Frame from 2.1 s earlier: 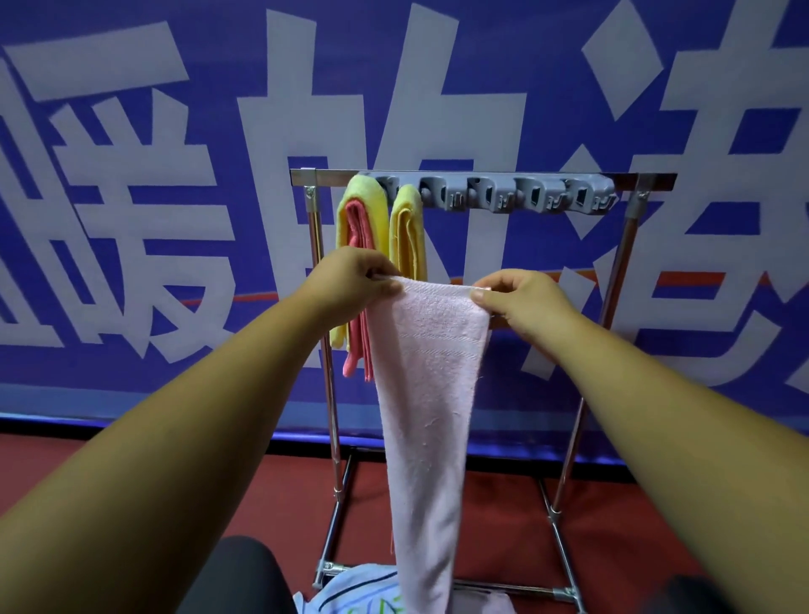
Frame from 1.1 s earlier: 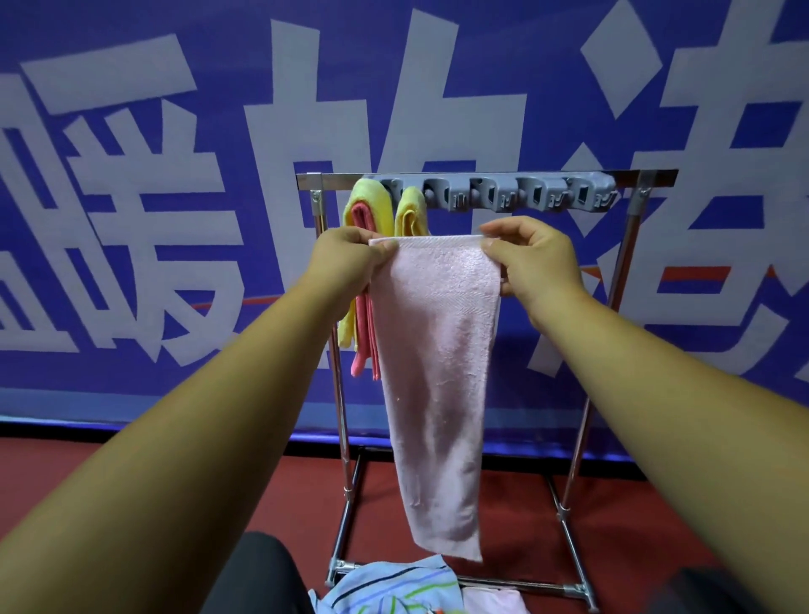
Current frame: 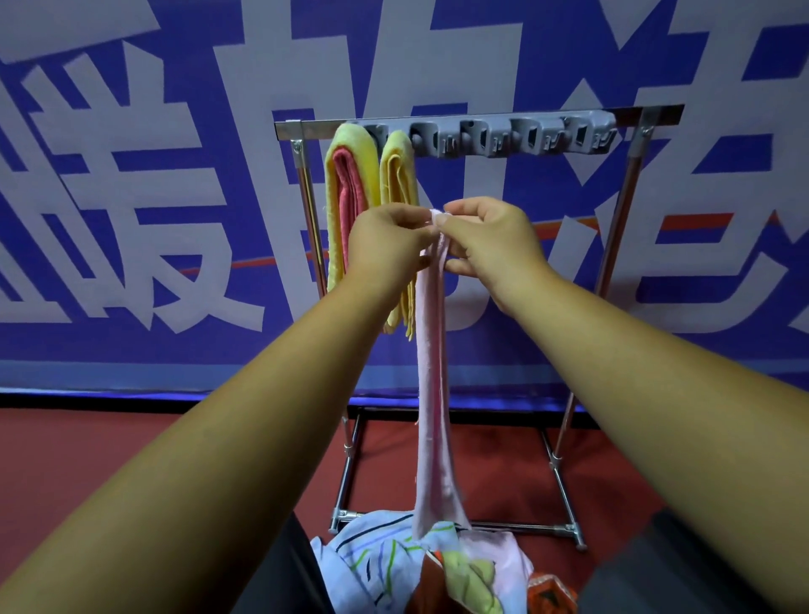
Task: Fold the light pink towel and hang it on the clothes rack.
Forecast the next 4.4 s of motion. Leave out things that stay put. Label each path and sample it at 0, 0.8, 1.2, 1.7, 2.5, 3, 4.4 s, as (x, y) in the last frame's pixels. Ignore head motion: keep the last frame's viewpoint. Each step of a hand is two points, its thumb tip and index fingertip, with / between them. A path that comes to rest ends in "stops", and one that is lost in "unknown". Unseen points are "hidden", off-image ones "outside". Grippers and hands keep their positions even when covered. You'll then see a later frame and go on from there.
light pink towel: (434, 373) (438, 392) (435, 380) (436, 409) (451, 394) (463, 393) (468, 386)
left hand: (433, 234)/(430, 220) (456, 268)/(447, 278) (429, 235)/(423, 238) (416, 290)/(421, 316) (460, 468)/(449, 452) (448, 450)/(443, 455) (427, 464)/(421, 457)
right hand: (440, 219)/(446, 210) (467, 210)/(471, 208) (464, 282)/(414, 323) (438, 380)/(428, 376) (460, 417)/(462, 391) (476, 416)/(469, 397) (474, 409)/(492, 374)

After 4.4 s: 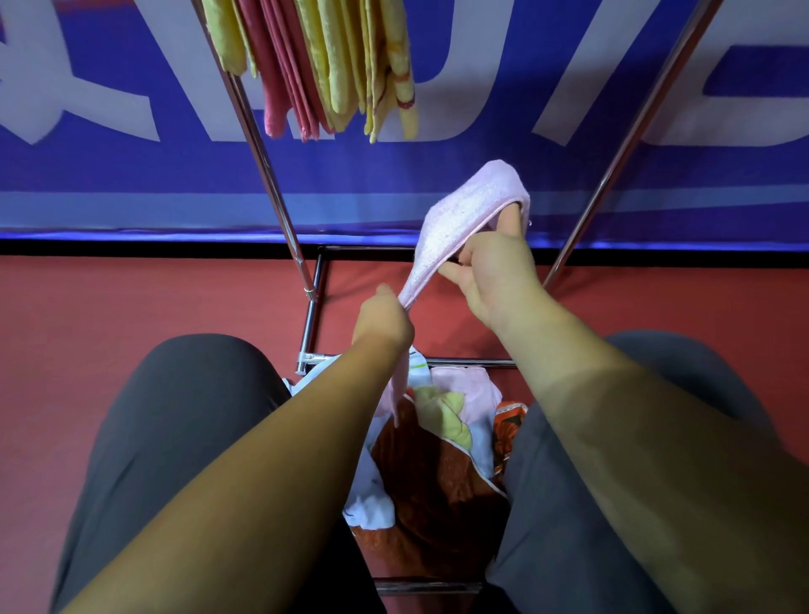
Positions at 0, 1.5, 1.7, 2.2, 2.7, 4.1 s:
light pink towel: (458, 218) (424, 94) outside outside outside outside
left hand: (399, 316)/(391, 308) (292, 112)/(317, 79) outside unknown
right hand: (466, 249)/(495, 199) (476, 102)/(446, 112) outside outside outside outside

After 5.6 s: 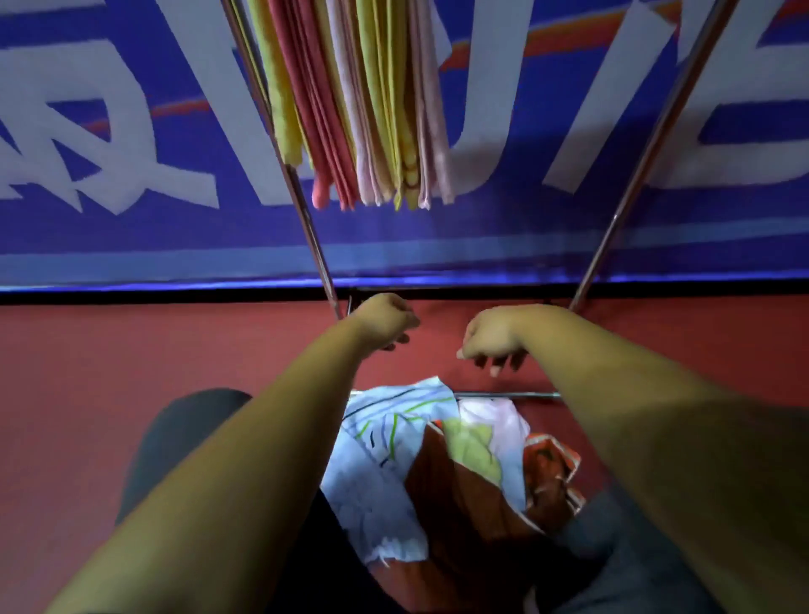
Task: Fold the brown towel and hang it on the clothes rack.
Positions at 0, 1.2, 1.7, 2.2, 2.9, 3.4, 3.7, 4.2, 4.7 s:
brown towel with orange trim: (465, 513) (463, 491) (466, 475) (489, 486) (494, 578) (500, 515) (500, 471) (557, 490) (537, 432)
left hand: (416, 324)/(415, 323) (442, 466)/(430, 465) (448, 445)/(459, 419) (453, 433)/(465, 413) (431, 355)/(423, 367) (411, 379)/(402, 385) (395, 368)/(392, 374) (363, 208)/(371, 211) (311, 131)/(319, 176)
right hand: (459, 356)/(472, 363) (457, 454)/(461, 459) (441, 402)/(452, 415) (445, 384)/(439, 382) (461, 352)/(464, 355) (524, 296)/(520, 305) (560, 313)/(554, 317) (528, 212)/(517, 230) (621, 128)/(605, 147)

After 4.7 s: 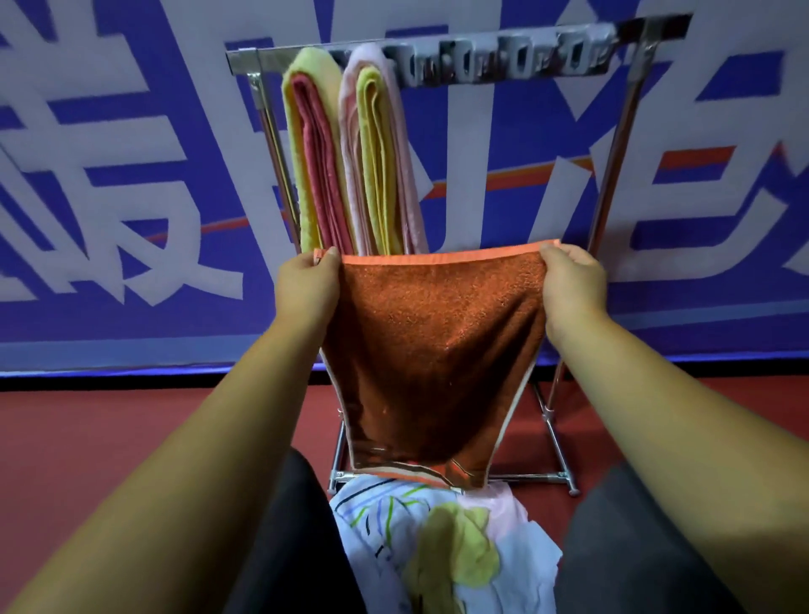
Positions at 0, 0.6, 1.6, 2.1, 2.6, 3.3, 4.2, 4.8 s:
brown towel with orange trim: (430, 361) (443, 427) (443, 444) (444, 449) (446, 442) (449, 398) (458, 306) (453, 300)
left hand: (332, 246)/(335, 275) (428, 329)/(437, 345) (429, 372)/(437, 380) (439, 373)/(452, 373) (434, 363)/(446, 364) (418, 328)/(416, 298) (407, 100)/(427, 88) (396, 79)/(407, 82)
right hand: (544, 244)/(535, 255) (457, 320)/(453, 332) (460, 382)/(442, 372) (448, 382)/(430, 368) (454, 370)/(442, 365) (461, 277)/(448, 282) (554, 56)/(525, 65) (541, 70)/(511, 80)

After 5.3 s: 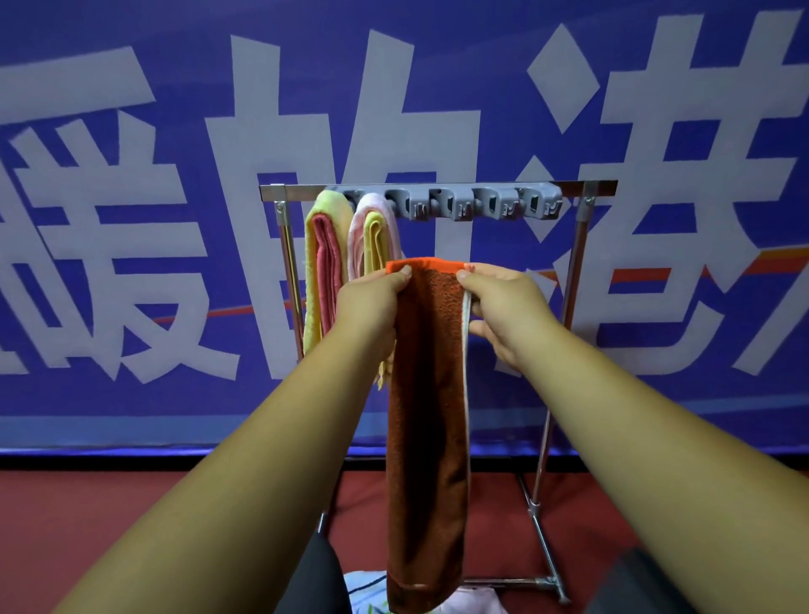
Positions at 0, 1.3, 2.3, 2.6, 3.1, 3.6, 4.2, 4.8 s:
brown towel with orange trim: (427, 424) (422, 410) (450, 384) (447, 380) (451, 329) (474, 294) (492, 290) (516, 290)
left hand: (413, 274)/(413, 275) (438, 311)/(432, 310) (433, 259)/(434, 255) (434, 260)/(438, 288) (466, 319)/(444, 311) (484, 410)/(462, 395) (424, 415)/(429, 420) (438, 426)/(434, 403)
right hand: (459, 278)/(451, 271) (455, 275)/(436, 279) (447, 330)/(437, 334) (447, 307)/(439, 309) (490, 288)/(472, 285) (509, 260)/(510, 262) (507, 256)/(506, 257) (552, 251)/(549, 267)

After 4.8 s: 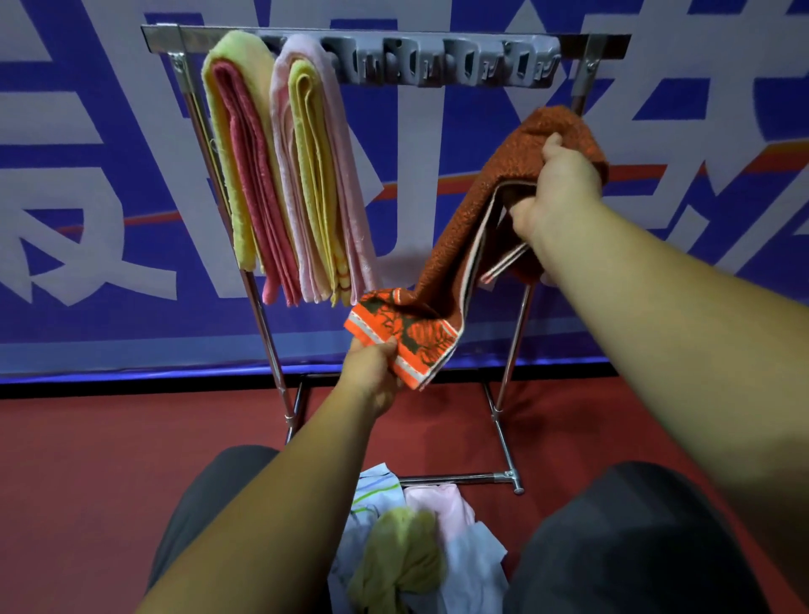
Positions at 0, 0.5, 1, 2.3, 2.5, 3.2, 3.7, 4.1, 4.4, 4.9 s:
brown towel with orange trim: (493, 184) (497, 236) (476, 223) (428, 190) (419, 168) (398, 57) (385, 26) (377, 50) (377, 38) (373, 21)
left hand: (399, 345)/(396, 321) (342, 355)/(335, 337) (373, 368)/(370, 362) (370, 189)/(384, 159) (391, 149)/(400, 134) (381, 105)/(371, 82) (341, 46)/(343, 29) (329, 60)/(335, 40) (351, 57)/(340, 37) (321, 50)/(322, 13)
right hand: (541, 128)/(535, 152) (561, 216)/(551, 208) (510, 193)/(519, 178) (461, 247)/(461, 246) (416, 243)/(425, 289) (433, 85)/(432, 91) (430, 62)/(423, 70) (411, 87)/(411, 95) (411, 71)/(404, 75) (418, 51)/(410, 55)

